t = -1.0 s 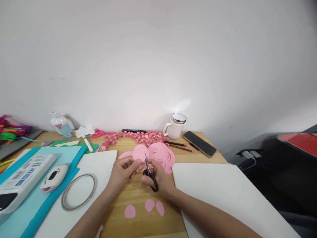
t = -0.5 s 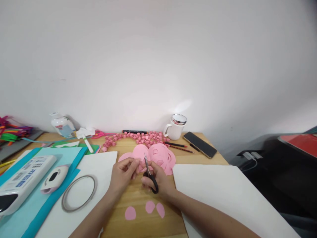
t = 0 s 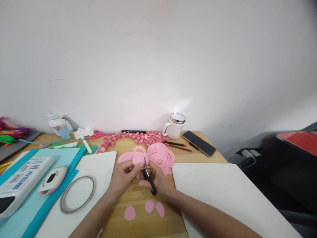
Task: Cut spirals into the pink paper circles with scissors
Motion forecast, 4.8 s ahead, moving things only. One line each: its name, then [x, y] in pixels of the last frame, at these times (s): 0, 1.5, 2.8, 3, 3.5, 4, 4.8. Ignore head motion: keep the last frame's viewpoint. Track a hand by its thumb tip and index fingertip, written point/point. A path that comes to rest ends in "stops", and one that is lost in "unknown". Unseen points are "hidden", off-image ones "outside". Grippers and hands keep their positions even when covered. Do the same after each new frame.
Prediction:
left hand: [142, 164]/[136, 178] [136, 159]/[134, 171] [136, 159]/[135, 168] [140, 161]/[137, 172] [143, 164]/[137, 178] [139, 160]/[136, 171] [140, 161]/[136, 173]
right hand: [137, 188]/[143, 173] [139, 182]/[143, 177] [138, 181]/[141, 176] [138, 181]/[142, 176] [140, 186]/[143, 173] [140, 181]/[144, 175] [139, 180]/[145, 175]

